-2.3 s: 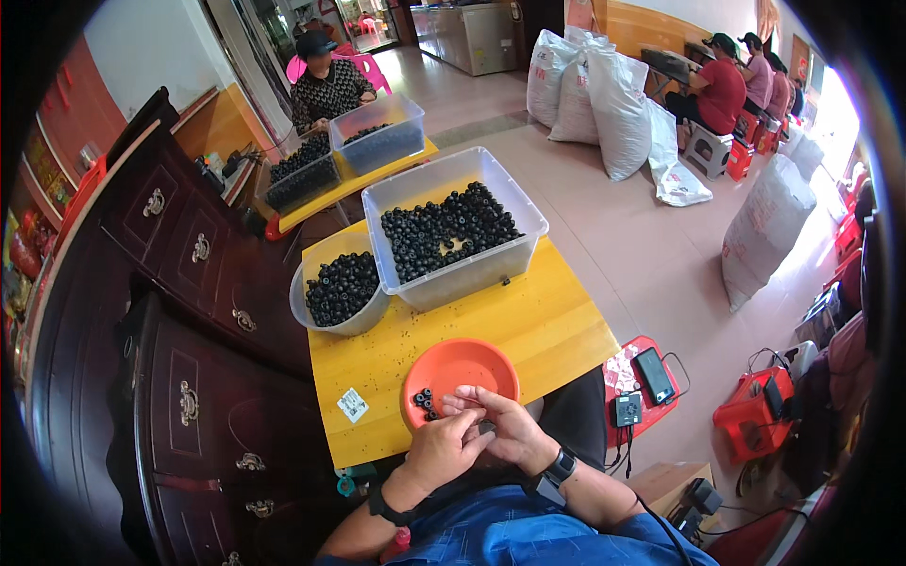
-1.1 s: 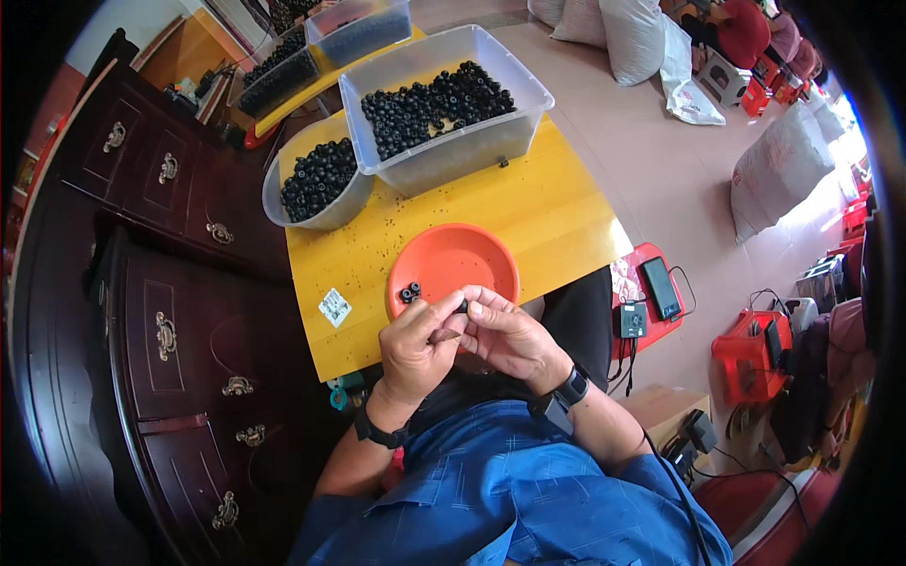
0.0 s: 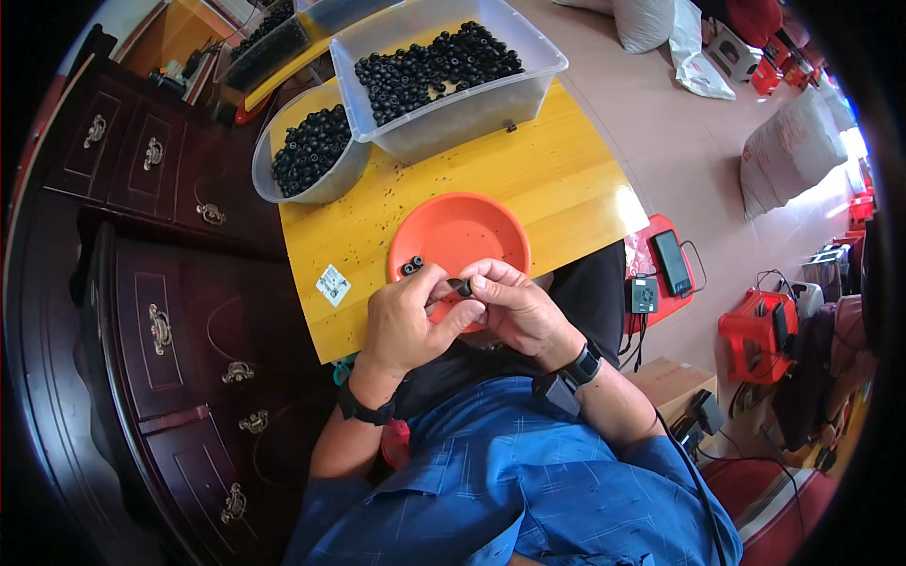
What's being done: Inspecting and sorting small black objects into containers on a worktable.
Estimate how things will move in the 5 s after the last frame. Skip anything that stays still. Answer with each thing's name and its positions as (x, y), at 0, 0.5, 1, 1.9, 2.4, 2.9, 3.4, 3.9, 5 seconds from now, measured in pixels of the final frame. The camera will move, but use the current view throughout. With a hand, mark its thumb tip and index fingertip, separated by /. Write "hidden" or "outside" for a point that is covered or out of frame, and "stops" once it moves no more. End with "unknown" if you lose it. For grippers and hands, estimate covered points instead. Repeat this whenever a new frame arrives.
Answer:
orange plastic plate: (460, 248) (460, 248) (460, 248) (460, 248) (460, 248) (482, 262) (473, 261) (470, 256) (465, 224)
small knife with a pale pink handle: (452, 284) hidden hidden hidden (375, 271) (409, 264) hidden hidden hidden
left hand: (482, 306)/(445, 291) (484, 301)/(446, 295) (469, 296)/(460, 274) (342, 200)/(340, 200) (385, 280)/(376, 268) (417, 279)/(416, 274) (425, 270)/(418, 283) (423, 271)/(417, 286) (466, 302)/(456, 281)
right hand: (479, 278)/(465, 273) (478, 275)/(464, 275) (479, 273)/(470, 272) (460, 288)/(457, 280) (421, 297)/(417, 252) (436, 317)/(428, 282) (452, 331)/(437, 300) (460, 317)/(465, 307) (467, 268)/(448, 268)

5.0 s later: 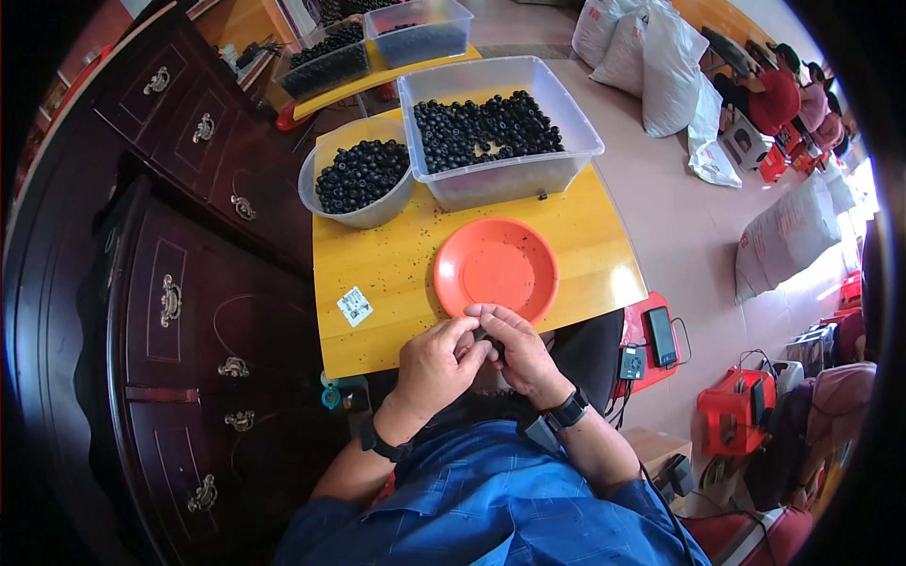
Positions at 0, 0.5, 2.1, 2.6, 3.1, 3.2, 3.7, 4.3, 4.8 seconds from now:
small knife with a pale pink handle: hidden hidden (465, 329) hidden hidden hidden (387, 249) hidden hidden
small black ring-shaped part: (480, 334) (471, 329) (479, 333) (472, 333) (466, 330) (462, 330) hidden hidden hidden
small black ring-shaped part: hidden hidden hidden hidden hidden hidden (491, 363) (485, 367) (485, 381)
left hand: (482, 343)/(477, 322) (473, 336)/(467, 322) (485, 345)/(470, 322) (487, 343)/(466, 332) (475, 336)/(459, 334) (470, 335)/(456, 331) (402, 264)/(387, 241) (464, 357)/(461, 339) (463, 350)/(461, 335)
right hand: (488, 313)/(469, 310) (488, 316)/(466, 322) (493, 319)/(484, 320) (490, 323)/(484, 326) (480, 323)/(472, 325) (478, 327)/(470, 328) (474, 335)/(461, 321) (471, 338)/(451, 320) (469, 344)/(450, 350)

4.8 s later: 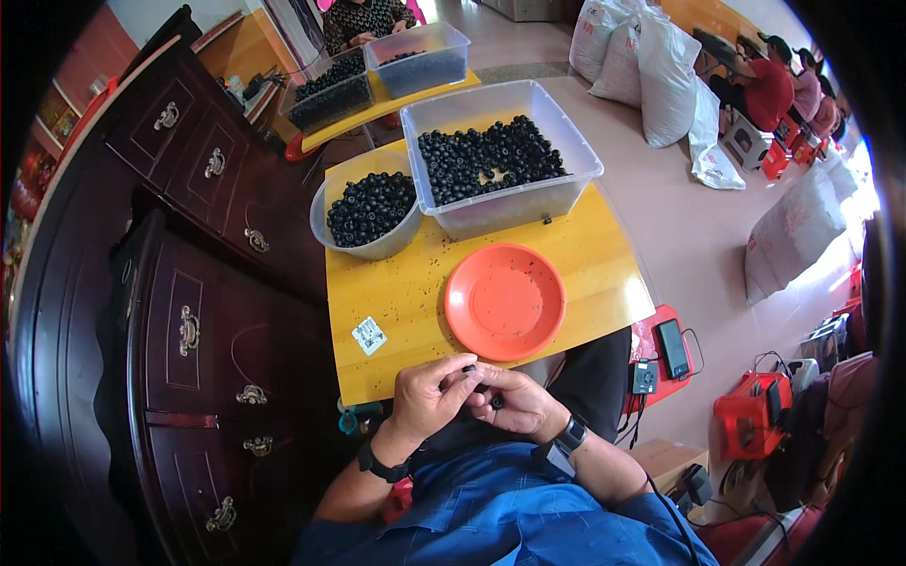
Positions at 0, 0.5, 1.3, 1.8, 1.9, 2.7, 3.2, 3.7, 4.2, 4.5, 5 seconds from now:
small knife with a pale pink handle: hidden hidden (462, 363) (422, 326) (413, 318) (347, 252) hidden hidden hidden (460, 357) (469, 364)
left hand: (475, 373)/(473, 359) (473, 371)/(464, 366) (487, 378)/(455, 370) (487, 373)/(456, 375) (488, 376)/(459, 377) (369, 267)/(356, 243) (484, 384)/(478, 362) (478, 368)/(479, 353) (483, 368)/(480, 359) (488, 374)/(457, 371) (491, 382)/(459, 376)
right hand: (481, 367)/(462, 373) (490, 354)/(479, 357) (488, 359)/(476, 360) (487, 356)/(481, 359) (487, 355)/(481, 358) (483, 355)/(466, 353) (481, 366)/(461, 348) (495, 354)/(475, 353) (495, 354)/(486, 352) (499, 355)/(487, 357) (492, 363)/(482, 359)

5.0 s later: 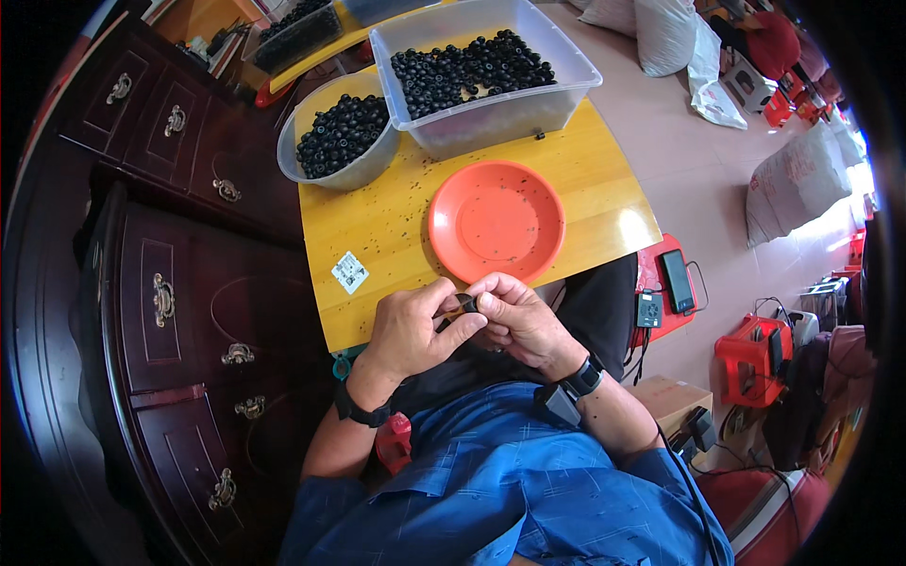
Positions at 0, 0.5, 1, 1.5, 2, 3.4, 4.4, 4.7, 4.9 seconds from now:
small knife with a pale pink handle: (460, 299) hidden hidden hidden hidden hidden hidden hidden (455, 278)
small black ring-shaped part: hidden hidden hidden hidden hidden (498, 314) (485, 297) (487, 294) (489, 280)
left hand: (485, 319)/(449, 313) (482, 319)/(450, 315) (485, 315)/(459, 295) (488, 317)/(461, 302) (489, 313)/(457, 305) (502, 323)/(498, 301) (488, 313)/(480, 296) (473, 291)/(468, 284) (484, 295)/(461, 280)
right hand: (485, 296)/(474, 292) (480, 297)/(471, 297) (486, 294)/(477, 290) (487, 294)/(478, 291) (487, 292)/(480, 292) (504, 265)/(472, 271) (494, 290)/(488, 286) (504, 283)/(492, 279) (504, 270)/(496, 272)

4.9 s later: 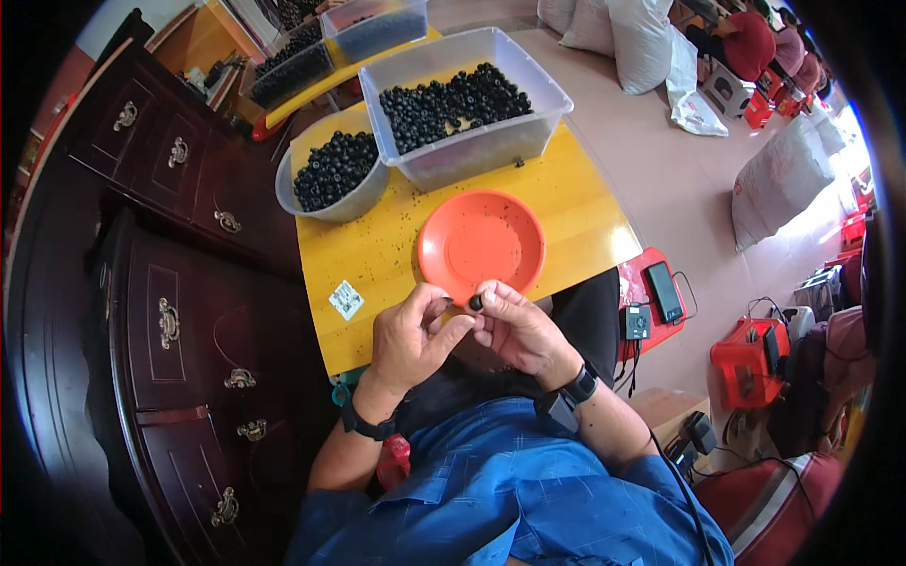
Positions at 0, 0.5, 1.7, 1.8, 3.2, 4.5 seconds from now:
small knife with a pale pink handle: (444, 301) (459, 306) (317, 176) (311, 174) (385, 254) (385, 254)
left hand: (471, 316)/(450, 303) (484, 320)/(451, 314) (354, 194)/(342, 182) (350, 195)/(340, 185) (451, 122)/(440, 102) (436, 268)/(409, 246)
right hand: (490, 292)/(482, 294) (484, 292)/(480, 296) (499, 269)/(486, 255) (506, 258)/(494, 243) (517, 175)/(526, 146) (513, 176)/(524, 147)

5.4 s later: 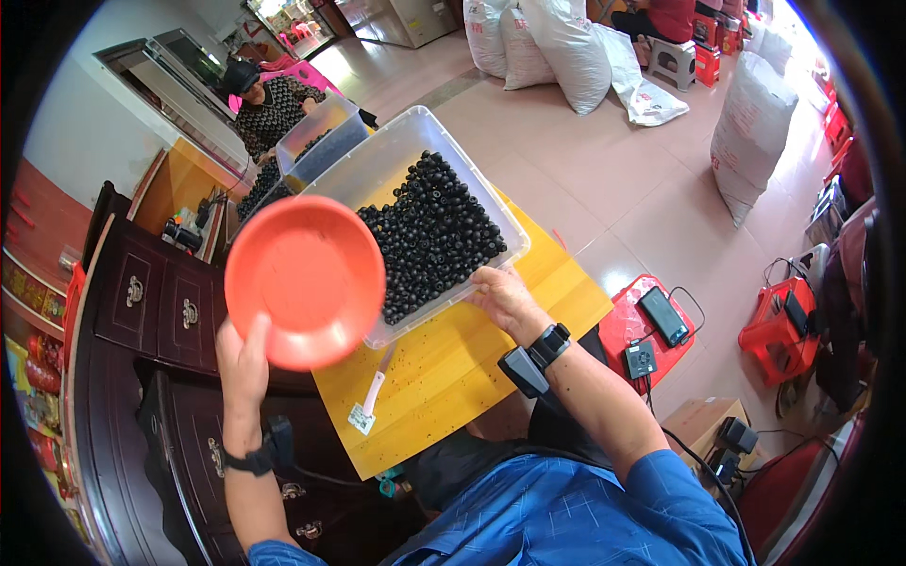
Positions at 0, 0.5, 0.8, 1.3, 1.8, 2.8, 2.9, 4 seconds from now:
orange plastic plate: (304, 283) (355, 190) (356, 219) (389, 237) (411, 241) (397, 215) (398, 216) (370, 217)
heap of small black parts: hidden hidden (428, 229) (428, 229) (440, 232) (404, 223) (406, 225) (315, 242)
left hand: (265, 313)/(273, 308) (324, 203)/(328, 183) (323, 220)/(322, 216) (364, 247)/(373, 248) (390, 254)/(396, 250) (369, 241)/(380, 236) (366, 241)/(378, 236) (343, 251)/(357, 242)
right hand: (470, 276)/(471, 246) (470, 285)/(477, 245) (465, 275)/(469, 240) (461, 271)/(468, 236) (465, 267)/(472, 238) (456, 246)/(465, 236) (456, 245)/(465, 235) (466, 227)/(469, 231)

